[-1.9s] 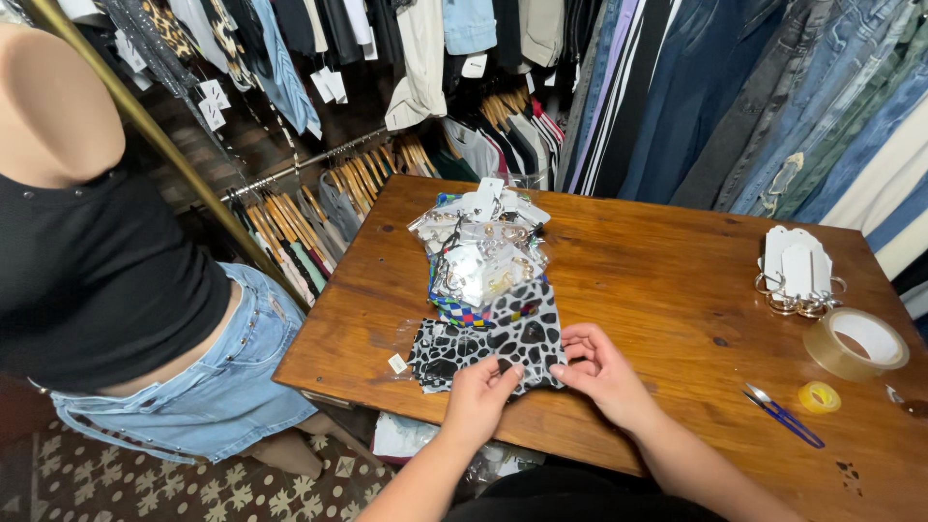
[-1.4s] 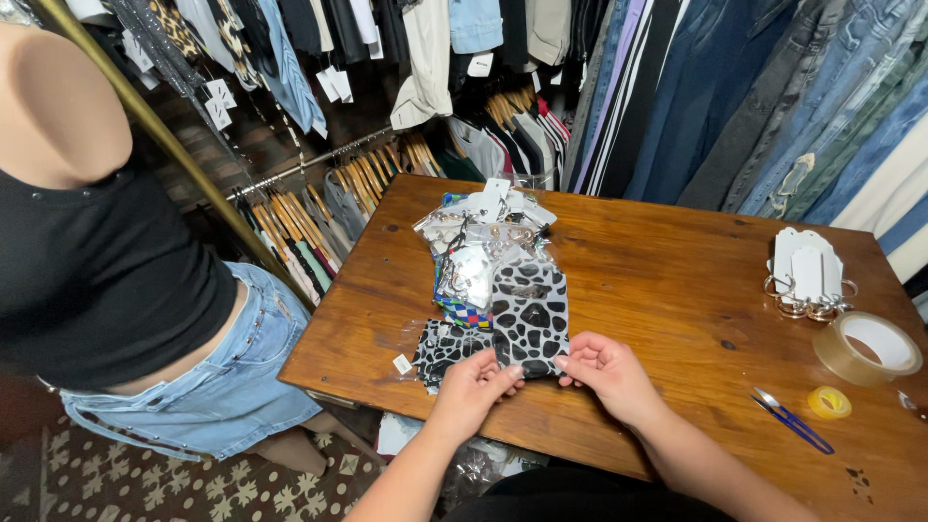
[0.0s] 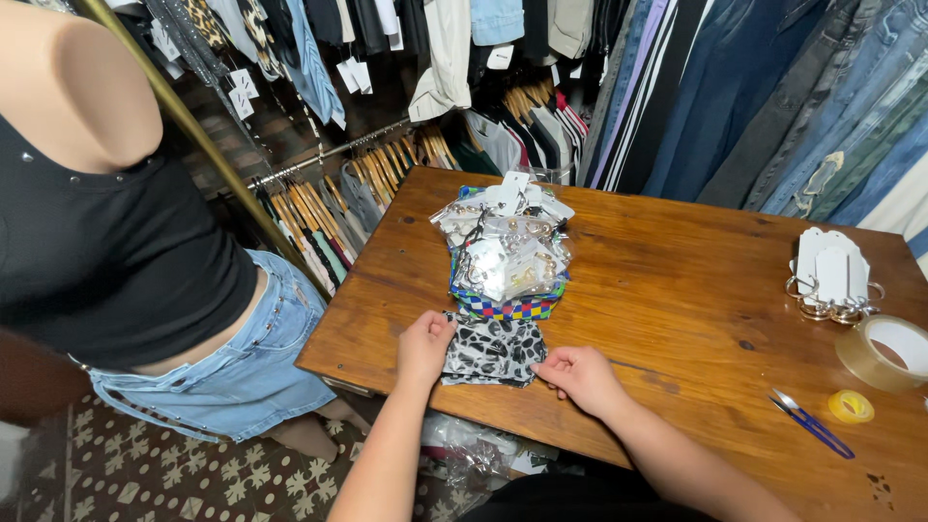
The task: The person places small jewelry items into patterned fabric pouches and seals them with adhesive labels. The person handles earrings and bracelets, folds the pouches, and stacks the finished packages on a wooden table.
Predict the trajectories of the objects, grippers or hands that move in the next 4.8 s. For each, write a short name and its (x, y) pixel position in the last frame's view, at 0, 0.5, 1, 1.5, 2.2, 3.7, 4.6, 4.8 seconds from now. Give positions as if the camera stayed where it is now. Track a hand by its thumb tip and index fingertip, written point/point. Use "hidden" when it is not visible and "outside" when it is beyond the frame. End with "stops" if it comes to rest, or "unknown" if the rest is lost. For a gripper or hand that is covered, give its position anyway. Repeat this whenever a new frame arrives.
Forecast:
black and gray patterned pouch: (493, 352) (527, 342) (527, 342) (527, 342) (527, 342) (527, 342) (502, 338) (497, 339)
left hand: (455, 327)/(449, 331) (568, 418)/(583, 391) (550, 252)/(631, 242) (698, 379)/(693, 260) (648, 356)/(625, 266) (544, 386)/(525, 349) (507, 368)/(504, 376) (511, 373)/(495, 386)
right hand: (536, 372)/(540, 376) (727, 409)/(625, 389) outside/(824, 281) (718, 375)/(786, 275) (657, 356)/(702, 286) (598, 406)/(595, 397) (545, 378)/(542, 373) (530, 388)/(527, 380)

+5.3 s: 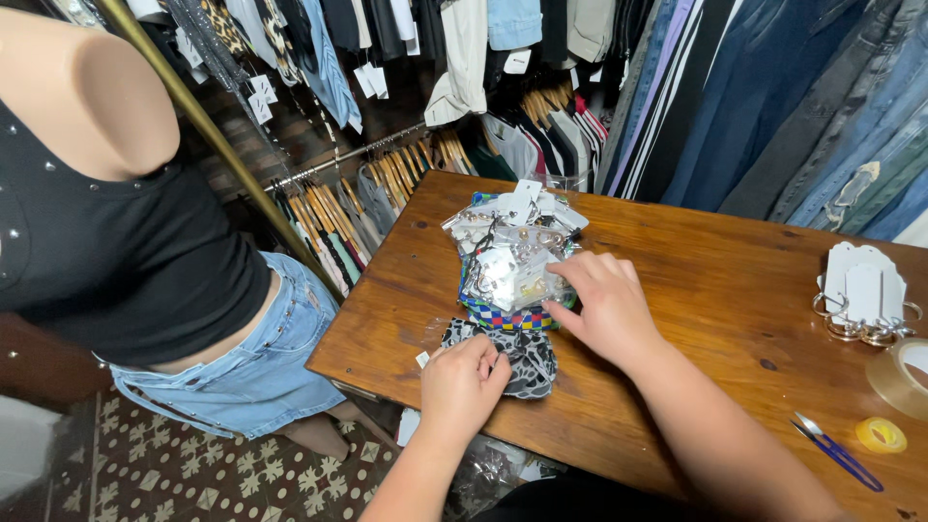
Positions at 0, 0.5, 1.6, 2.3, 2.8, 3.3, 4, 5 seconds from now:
black and gray patterned pouch: (513, 358) (523, 360) (568, 337) (634, 308) (614, 300) (591, 292) (596, 322) (612, 341)
clear packet of silver jewelry on white card: (531, 273) (562, 276) (630, 362) (688, 342) (692, 334) (678, 329) (668, 312) (637, 326)
left hand: (498, 358)/(484, 375) (509, 339)/(494, 357) (607, 358)/(594, 369) (627, 351)/(624, 353) (616, 342)/(614, 341) (590, 332)/(590, 336) (627, 365)/(616, 369) (624, 348)/(614, 355)
right hand: (546, 306)/(549, 271) (597, 294)/(599, 286) (633, 388)/(624, 399) (680, 367)/(668, 379) (690, 363)/(674, 372) (692, 356)/(677, 372) (676, 331)/(676, 360) (629, 362)/(628, 368)

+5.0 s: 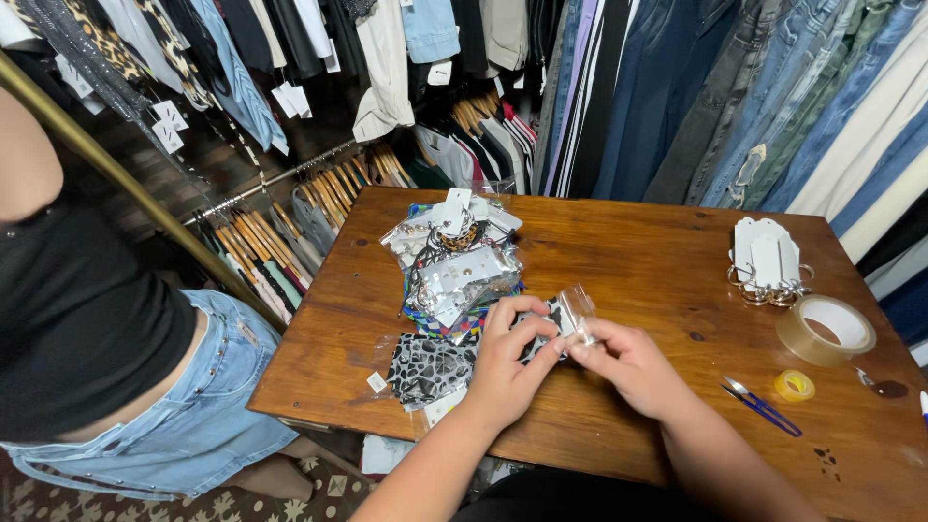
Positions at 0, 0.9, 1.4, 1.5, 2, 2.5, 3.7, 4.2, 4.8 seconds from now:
black and gray patterned pouch: (534, 331) (601, 386) (569, 376) (592, 383) (571, 377) (574, 377) (626, 258) (561, 249) (557, 252)
earring card with yellow sticker: (442, 409) hidden hidden hidden hidden hidden (455, 405) (449, 415) (459, 397)
left hand: (561, 337)/(552, 345) (573, 359)/(576, 344) (579, 360)/(554, 357) (569, 357)/(548, 358) (571, 350)/(564, 349) (576, 345)/(568, 315) (449, 393)/(446, 390) (448, 438)/(424, 389) (438, 414)/(445, 386)
right hand: (569, 350)/(569, 356) (624, 339)/(622, 338) (592, 359)/(595, 357) (604, 354)/(608, 356) (597, 362)/(587, 325) (587, 377)/(582, 372) (639, 267)/(638, 268) (577, 253)/(586, 240) (523, 332)/(521, 320)

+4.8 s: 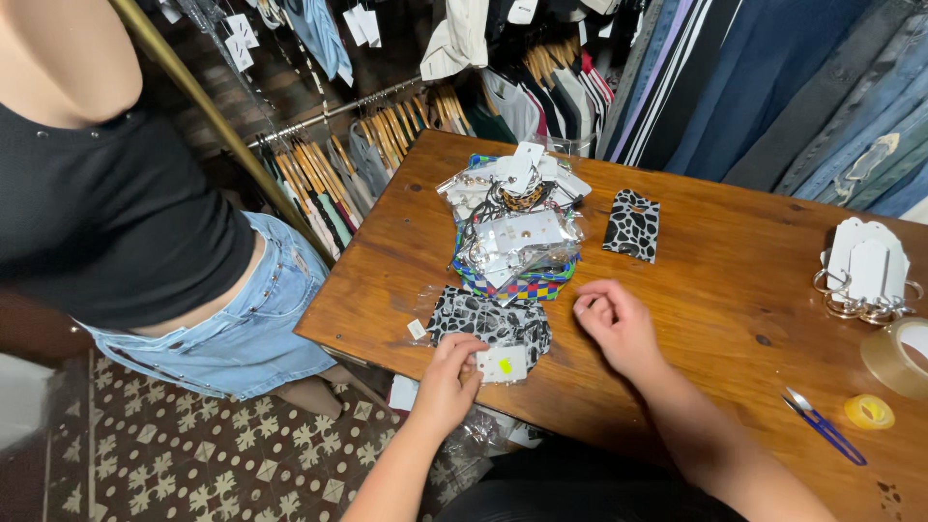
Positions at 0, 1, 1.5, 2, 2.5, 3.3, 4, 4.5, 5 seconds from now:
black and gray patterned pouch: (493, 325) (496, 327) (496, 328) (504, 335) (505, 334) (514, 333) (515, 332) (538, 356) (559, 355)
earring card with yellow sticker: (502, 364) (584, 328) (579, 320) (551, 338) (558, 340) (559, 335) (553, 348) (558, 339) hidden
left hand: (478, 376)/(488, 350) (511, 338)/(508, 342) (509, 338)/(507, 341) (504, 333)/(504, 334) (529, 341)/(530, 339) (526, 341)/(528, 333) (536, 344)/(538, 338) (549, 330)/(553, 324) (554, 326)/(558, 319)
right hand: (579, 309)/(578, 297) (580, 332)/(582, 313) (579, 325)/(583, 303) (562, 342)/(552, 340) (562, 362)/(557, 364) (568, 355)/(562, 354) (545, 373)/(540, 367) (570, 357)/(557, 361) (587, 369)/(567, 359)

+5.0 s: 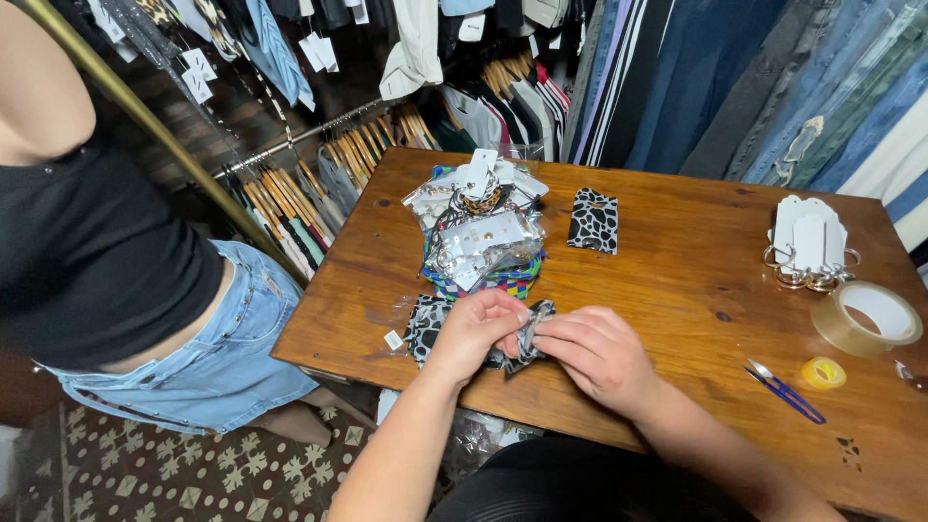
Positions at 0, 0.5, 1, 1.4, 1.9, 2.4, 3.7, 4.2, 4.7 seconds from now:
black and gray patterned pouch: (522, 338) (574, 293) (660, 297) (697, 278) (654, 263) (608, 214) (578, 219) stops
black and gray patterned pouch: (426, 328) (426, 328) (426, 328) (426, 328) (426, 328) (426, 328) (463, 326) stops
left hand: (524, 318)/(527, 311) (541, 298)/(540, 294) (580, 305)/(584, 292) (588, 308)/(576, 312) (551, 287)/(549, 280) (505, 295)/(504, 294) (483, 335)/(484, 335) (494, 341)/(487, 341) (463, 327)/(467, 332)
right hand: (553, 351)/(534, 345) (569, 333)/(590, 294) (616, 301)/(614, 289) (632, 297)/(625, 295) (604, 314)/(600, 299) (606, 233)/(618, 220) (518, 335)/(516, 328) (515, 339)/(508, 330) (507, 338)/(503, 336)

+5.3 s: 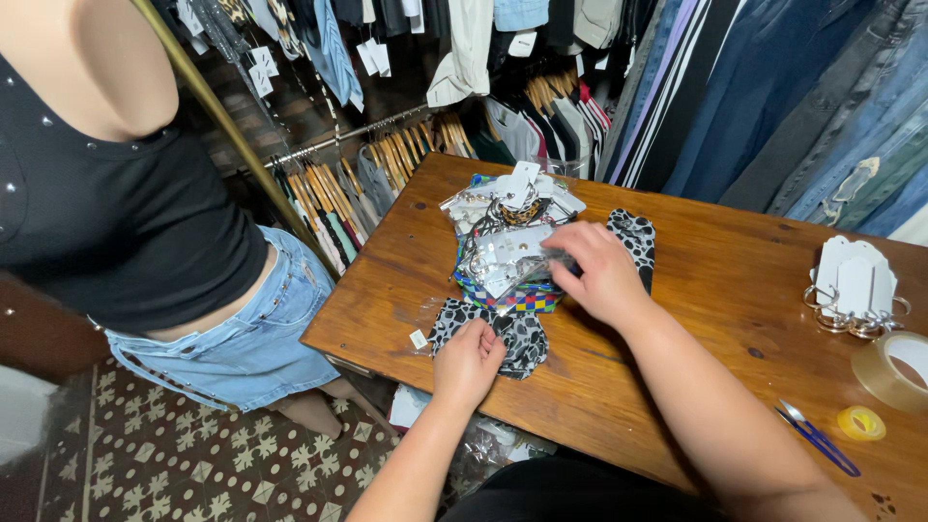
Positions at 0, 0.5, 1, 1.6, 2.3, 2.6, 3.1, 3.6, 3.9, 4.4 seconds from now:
black and gray patterned pouch: (500, 338) (498, 337) (502, 337) (479, 334) (486, 333) stops
long packet of gold earrings on white card: (519, 245) (515, 245) (536, 238) (553, 355) (552, 373) (562, 355) (553, 375) stops
left hand: (498, 342)/(489, 350) (495, 344)/(487, 352) (497, 346)/(490, 354) (509, 348)/(503, 361) (521, 351)/(517, 356) (526, 359)/(523, 362) (521, 355)/(519, 353) (532, 370)/(511, 356) (519, 359)/(512, 359) (534, 356)/(526, 358)
right hand: (551, 262)/(546, 248) (565, 250)/(546, 239) (572, 241)/(563, 236) (587, 370)/(586, 372) (584, 382)/(589, 390) (595, 369)/(598, 373) (578, 390)/(582, 393) (579, 393)/(580, 393) (576, 391)/(573, 379) (580, 380)/(580, 378)

